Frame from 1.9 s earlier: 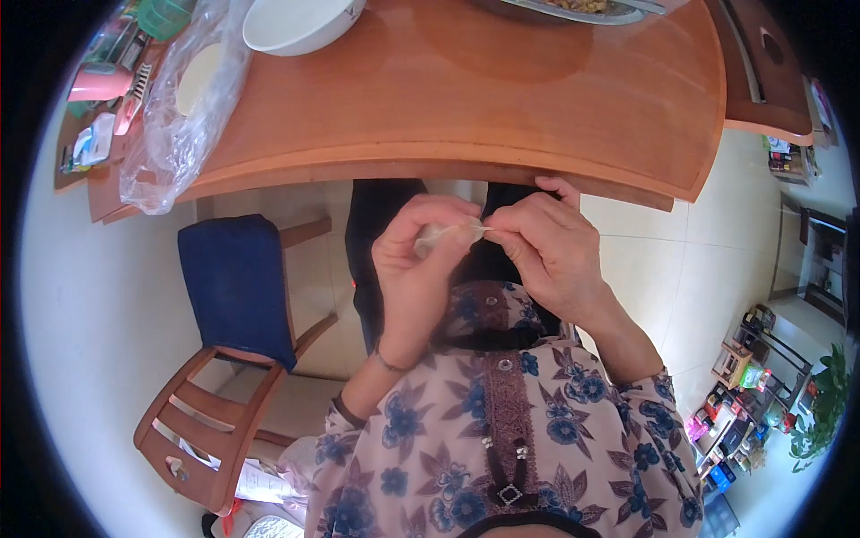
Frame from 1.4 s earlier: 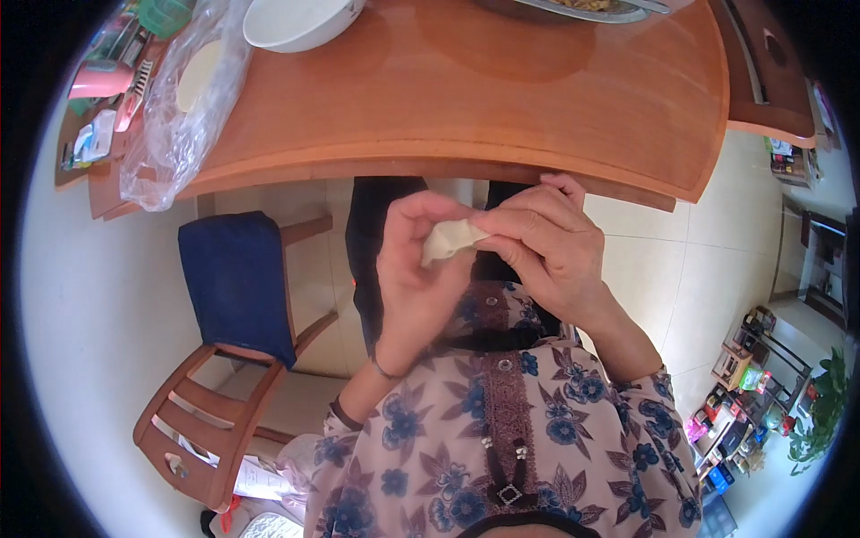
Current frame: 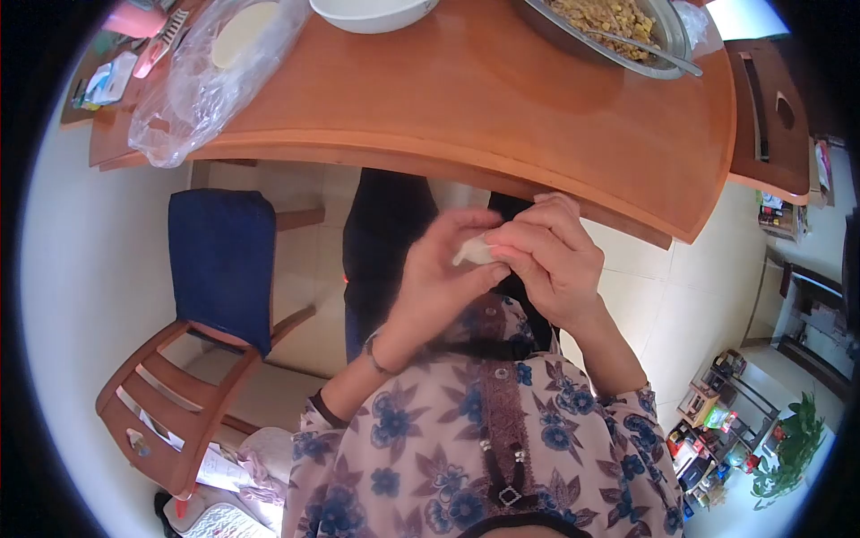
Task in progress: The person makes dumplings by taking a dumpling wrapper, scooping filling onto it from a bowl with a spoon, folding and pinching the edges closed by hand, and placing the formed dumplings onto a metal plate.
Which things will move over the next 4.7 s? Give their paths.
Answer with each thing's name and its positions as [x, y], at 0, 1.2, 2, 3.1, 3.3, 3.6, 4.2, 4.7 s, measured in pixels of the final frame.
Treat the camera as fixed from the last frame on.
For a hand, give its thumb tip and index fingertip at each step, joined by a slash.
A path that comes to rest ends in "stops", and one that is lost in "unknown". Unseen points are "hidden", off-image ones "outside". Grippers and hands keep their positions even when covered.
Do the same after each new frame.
pleated dumpling: [476, 250] [500, 249] [440, 221] [450, 211] [455, 211] [470, 220] [465, 218] [475, 230]
left hand: [503, 266]/[488, 214] [503, 271]/[505, 240] [433, 230]/[452, 186] [445, 221]/[455, 181] [447, 221]/[460, 185] [469, 231]/[476, 196] [443, 221]/[462, 195] [462, 235]/[479, 212]

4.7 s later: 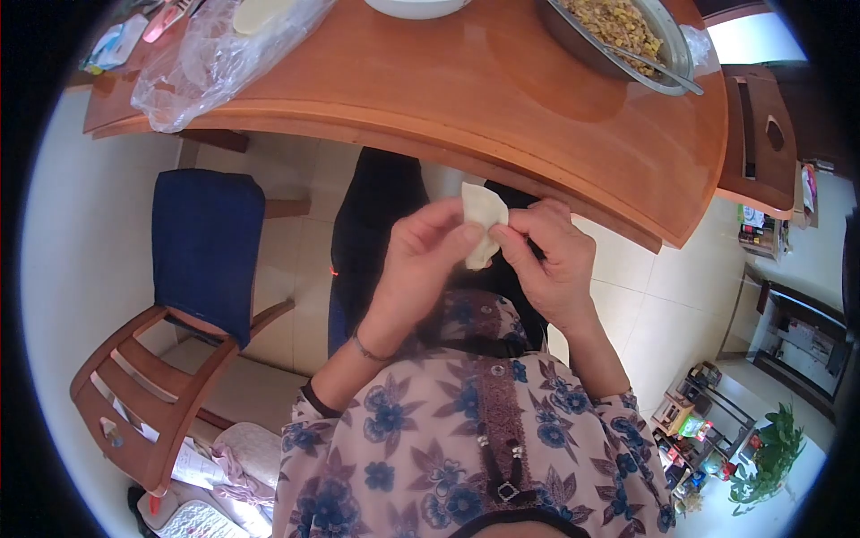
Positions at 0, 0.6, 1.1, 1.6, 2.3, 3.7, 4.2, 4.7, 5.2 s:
pleated dumpling: [482, 222] [485, 230] [479, 231] [480, 245] [490, 262] [509, 274] [506, 235] [541, 204] hidden
left hand: [470, 226]/[486, 205] [474, 233]/[488, 209] [468, 225]/[478, 197] [479, 240]/[489, 216] [486, 262]/[490, 230] [503, 277]/[506, 235] [505, 251]/[497, 212] [520, 234]/[507, 185] [479, 96]/[478, 89]
right hand: [492, 238]/[502, 227] [500, 236]/[508, 223] [506, 233]/[508, 224] [494, 234]/[499, 221] [509, 238]/[513, 230] [510, 242]/[508, 228] [504, 269]/[518, 223] [556, 239]/[569, 194] outside

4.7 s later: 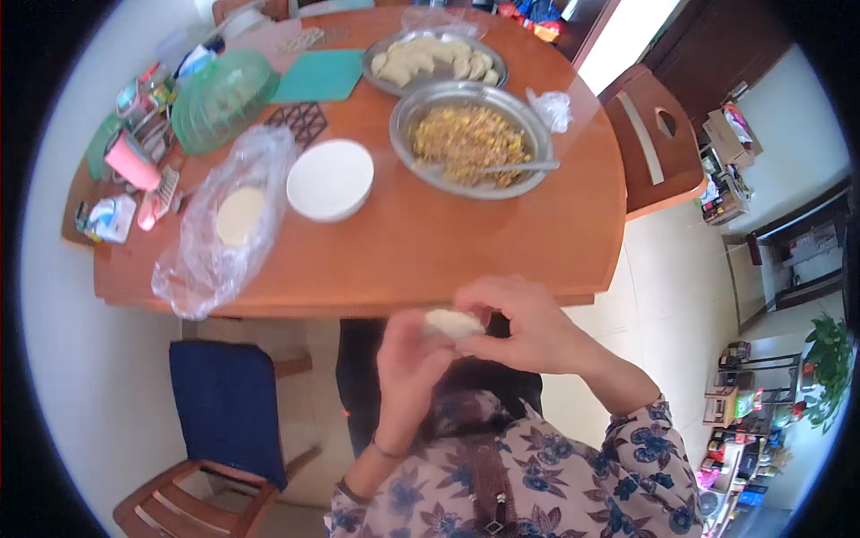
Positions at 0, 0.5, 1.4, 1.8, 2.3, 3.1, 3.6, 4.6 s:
pleated dumpling: [453, 323] [524, 35] [442, 53] [440, 57] [437, 58] [437, 60] [438, 61] hidden
left hand: [445, 346]/[430, 318] [395, 264]/[393, 260] [403, 284]/[388, 261] [409, 287]/[384, 254] [409, 283]/[389, 258] [412, 282]/[389, 258] [408, 280]/[391, 258] [250, 333]/[215, 313]
right hand: [466, 342]/[465, 310] [524, 46]/[526, 38] [449, 61]/[451, 53] [446, 67]/[448, 58] [446, 69]/[449, 59] [445, 53]/[443, 50] [440, 42]/[442, 36] [229, 251]/[227, 231]

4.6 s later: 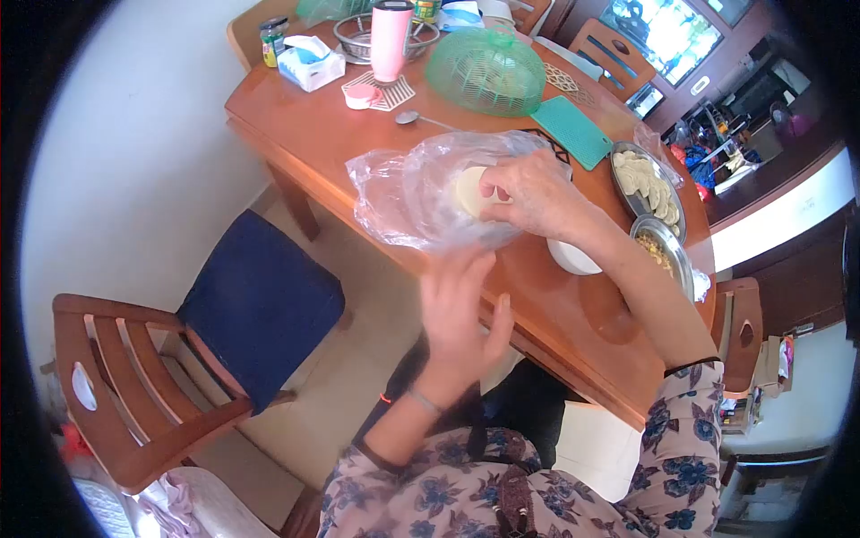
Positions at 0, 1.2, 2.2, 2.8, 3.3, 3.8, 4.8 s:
round dumpling wrapper: [474, 191] [483, 190] [517, 153] [505, 224] [515, 276] [554, 280] [557, 291]
left hand: [499, 296]/[493, 261] [490, 284]/[480, 261] [456, 168]/[501, 176] [494, 202]/[519, 186] [514, 253]/[542, 245] [566, 255]/[587, 250] [529, 246]/[587, 259]
right hand: [491, 214]/[497, 198] [496, 197]/[498, 194] [540, 138]/[544, 138] [595, 218]/[590, 209] [598, 268]/[598, 238] [583, 378]/[583, 326] [589, 323]/[595, 278]

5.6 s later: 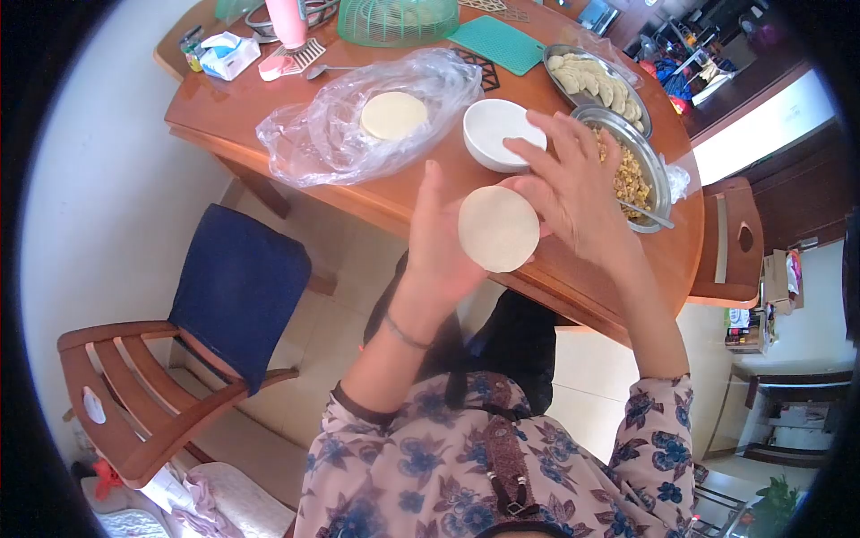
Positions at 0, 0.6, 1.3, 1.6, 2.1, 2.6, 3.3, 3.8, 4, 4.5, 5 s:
round dumpling wrapper: [499, 229] [490, 227] [504, 221] [500, 222] [532, 255] [520, 254] [520, 266] [509, 275] [504, 269] [516, 273] [522, 274]
left hand: [423, 162]/[522, 174] [413, 161]/[517, 178] [433, 151]/[530, 178] [433, 148]/[530, 176] [482, 179]/[532, 182] [501, 221]/[497, 220] [512, 241]/[513, 228] [502, 246]/[499, 226] [493, 239]/[492, 225] [507, 246]/[511, 241] [512, 256]/[514, 243]
right hand: [514, 187]/[519, 148] [514, 207]/[510, 173] [512, 308]/[507, 260] [540, 300]/[543, 262] [546, 225]/[539, 216] [538, 228]/[532, 224] [530, 238]/[527, 223] [512, 255]/[510, 233] [524, 254]/[528, 229] [528, 252]/[531, 245] [531, 256]/[532, 246]

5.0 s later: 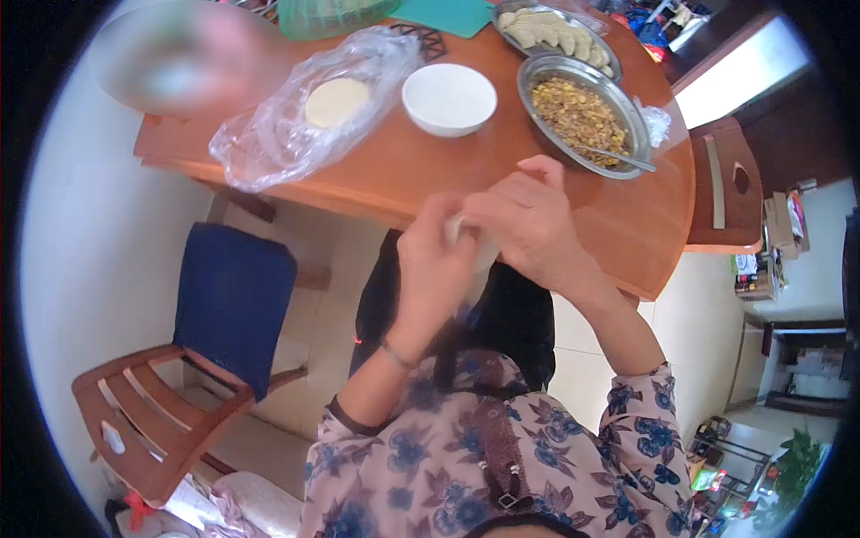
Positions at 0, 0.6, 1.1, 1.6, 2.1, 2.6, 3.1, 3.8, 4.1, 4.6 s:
round dumpling wrapper: [474, 242] [492, 236] [502, 215] [499, 212] stops
metal spoon: [603, 155] [599, 152] [618, 113] [592, 130] [591, 153] [600, 134] [590, 155] [612, 107] [595, 111] [581, 123]
left hand: [465, 223]/[466, 210] [493, 216]/[492, 209] [500, 195]/[503, 189] [496, 196]/[499, 192] stops
right hand: [477, 222]/[476, 211] [625, 150]/[632, 150] [648, 137]/[650, 134] [616, 172]/[616, 150] [613, 186]/[617, 176] [627, 160]/[628, 157] [615, 181]/[617, 179] [628, 123]/[632, 124] [622, 135]/[628, 136] [613, 146]/[616, 143]

